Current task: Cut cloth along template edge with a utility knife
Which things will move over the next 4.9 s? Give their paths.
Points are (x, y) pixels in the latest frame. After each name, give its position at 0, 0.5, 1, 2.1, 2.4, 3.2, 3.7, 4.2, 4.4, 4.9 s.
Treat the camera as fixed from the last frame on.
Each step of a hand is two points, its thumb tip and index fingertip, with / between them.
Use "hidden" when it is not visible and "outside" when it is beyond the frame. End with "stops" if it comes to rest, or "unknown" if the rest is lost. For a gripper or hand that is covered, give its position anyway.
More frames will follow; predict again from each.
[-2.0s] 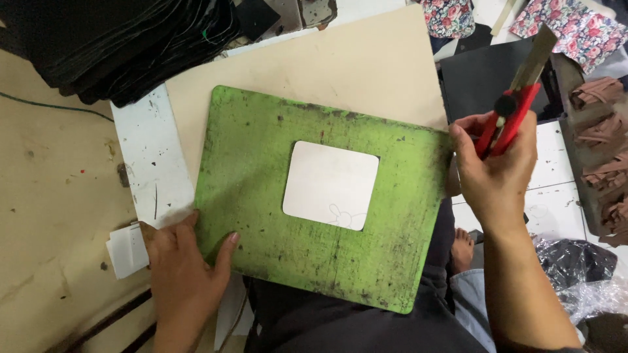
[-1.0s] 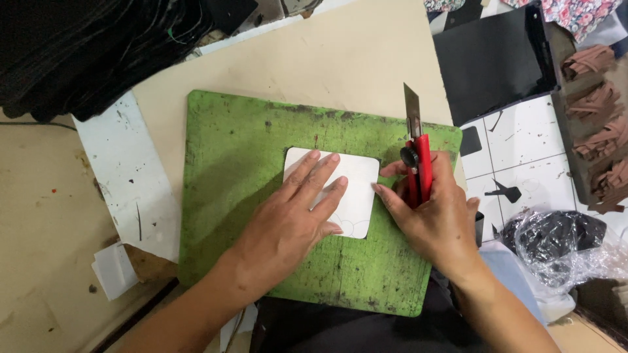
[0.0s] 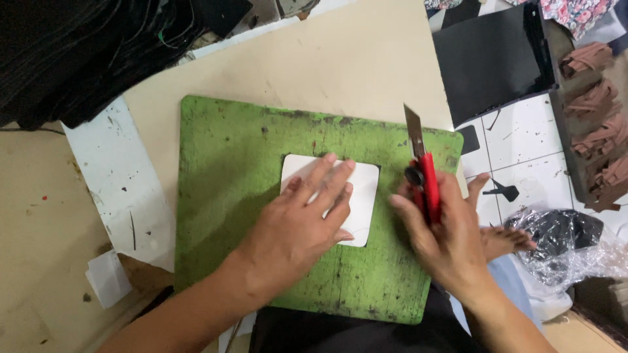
white rounded square template: (328, 200) (318, 203) (317, 206) (317, 206) (317, 207) (323, 204) stops
red utility knife: (423, 172) (402, 205) (400, 209) (400, 207) (401, 209) stops
left hand: (348, 234)/(347, 190) (331, 223)/(359, 181) (332, 229)/(361, 179) (334, 226)/(359, 179) (334, 229)/(359, 180) (331, 229)/(364, 179) (332, 223)/(366, 176) (335, 228)/(367, 177) (330, 233)/(368, 178) (348, 235)/(368, 180)
right hand: (393, 204)/(410, 189) (407, 239)/(410, 202) (412, 246)/(405, 205) (423, 243)/(405, 204) (421, 253)/(405, 202) (466, 246)/(421, 203) (427, 259)/(407, 200) (424, 250)/(416, 202) stops

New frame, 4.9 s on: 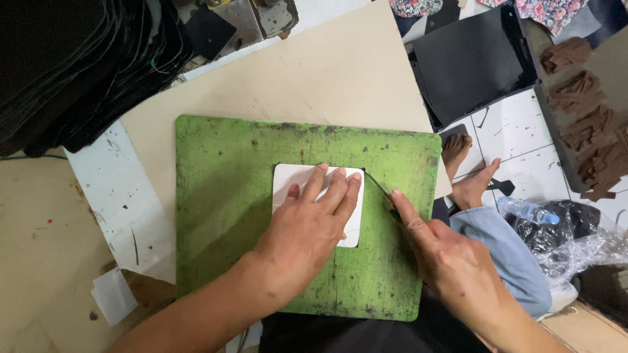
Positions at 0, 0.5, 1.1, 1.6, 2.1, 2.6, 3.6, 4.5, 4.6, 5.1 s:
red utility knife: (395, 204) (442, 199) (451, 206) (380, 210) (378, 212) (378, 210) (405, 201) (401, 191) stops
left hand: (341, 234)/(356, 178) (341, 237)/(352, 176) (328, 231)/(350, 177) (333, 225)/(352, 178) (333, 224)/(350, 177) (333, 227)/(351, 179) (329, 224)/(352, 182) (337, 224)/(349, 179) stops
right hand: (415, 246)/(400, 196) (419, 223)/(444, 195) (433, 232)/(443, 198) (387, 251)/(390, 207) (389, 258)/(387, 210) (401, 263)/(384, 209) (426, 242)/(415, 194) (446, 206)/(402, 180) (444, 207)/(401, 182) (459, 204)/(398, 182)

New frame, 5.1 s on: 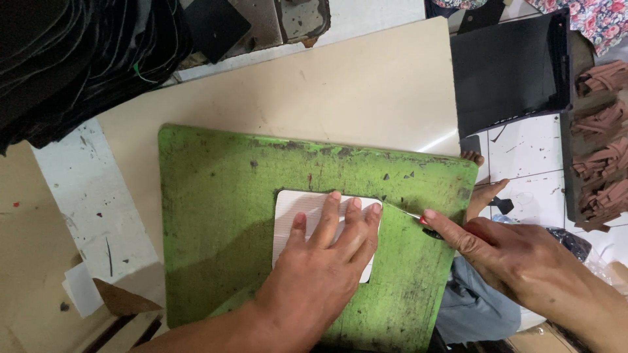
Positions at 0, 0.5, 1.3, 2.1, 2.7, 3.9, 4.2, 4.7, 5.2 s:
right hand: (491, 247)/(431, 216) (488, 244)/(426, 216) (446, 278)/(433, 227) (469, 270)/(422, 223) (421, 281)/(435, 234) (468, 244)/(438, 206) (475, 245)/(434, 205) (470, 245)/(433, 207) (475, 244)/(426, 206)

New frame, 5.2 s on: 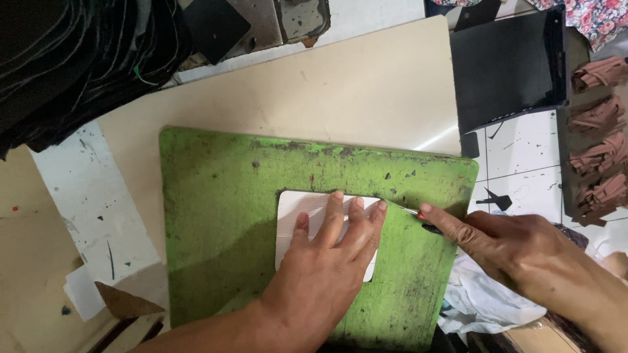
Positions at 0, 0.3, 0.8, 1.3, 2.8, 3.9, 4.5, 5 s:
green cutting mat: (312, 243) (312, 243) (312, 243) (312, 243) (312, 243) (311, 203) (331, 212) (345, 201)
white rounded square template: (327, 236) (328, 236) (328, 236) (329, 232) (329, 226) (328, 207) (332, 208) (332, 194)
red utility knife: (426, 218) (431, 218) (428, 221) (425, 224) (412, 234) (458, 284) (521, 253) (577, 171)
left hand: (357, 256)/(382, 206) (358, 256)/(380, 210) (358, 256)/(379, 209) (353, 250)/(380, 206) (348, 243)/(378, 201) (294, 172)/(297, 131) (228, 170)/(220, 135) (221, 208)/(204, 170)
right hand: (475, 244)/(424, 205) (470, 246)/(431, 209) (491, 243)/(427, 205) (487, 258)/(429, 220) (431, 288)/(423, 233) (417, 294)/(436, 281) (460, 259)/(486, 255) (500, 176)/(542, 178)

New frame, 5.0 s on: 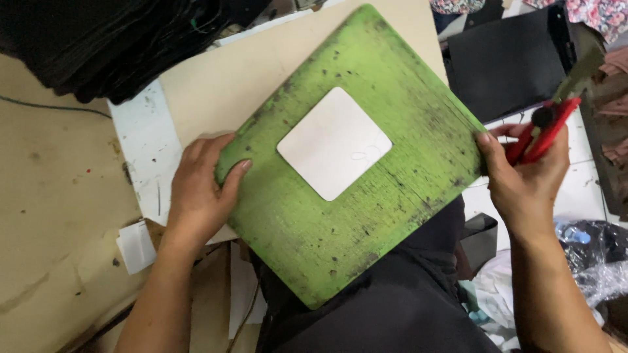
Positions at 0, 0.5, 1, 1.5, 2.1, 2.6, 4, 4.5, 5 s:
green cutting mat: (348, 159) (352, 154) (366, 155) stops
white rounded square template: (335, 144) (345, 134) (360, 125) (367, 119) (373, 119) (370, 122) (352, 131) stops
red utility knife: (551, 116) (568, 56) (594, 55) (486, 124) (465, 121) (461, 119) (426, 149) stops
left hand: (246, 162)/(234, 135) (258, 179)/(240, 150) (286, 164)/(272, 134) (371, 147)/(383, 101) (369, 138)/(366, 100) (357, 139)/(362, 102) (370, 158)/(401, 111) stops
right hand: (485, 132)/(522, 128) (493, 84)/(529, 84) (510, 85)/(535, 86) (449, 149)/(452, 145) (436, 148)/(437, 144) (432, 149)/(431, 141) (438, 195)/(438, 140) stops

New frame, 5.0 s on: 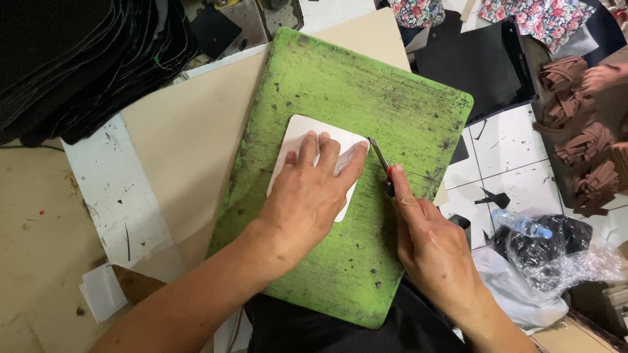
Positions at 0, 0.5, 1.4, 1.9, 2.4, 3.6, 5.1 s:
red utility knife: (390, 176) (390, 174) (415, 167) (407, 163) (403, 166) (417, 170) (410, 182)
left hand: (334, 188)/(361, 145) (336, 189)/(362, 147) (335, 191)/(365, 146) (343, 194)/(368, 146) (342, 197)/(369, 148) (343, 189)/(367, 148) (343, 197)/(364, 156)
right hand: (403, 222)/(399, 170) (409, 227)/(396, 170) (441, 214)/(428, 159) (438, 206)/(413, 156) (439, 213)/(411, 159) (434, 210)/(427, 162) (451, 227)/(409, 172)

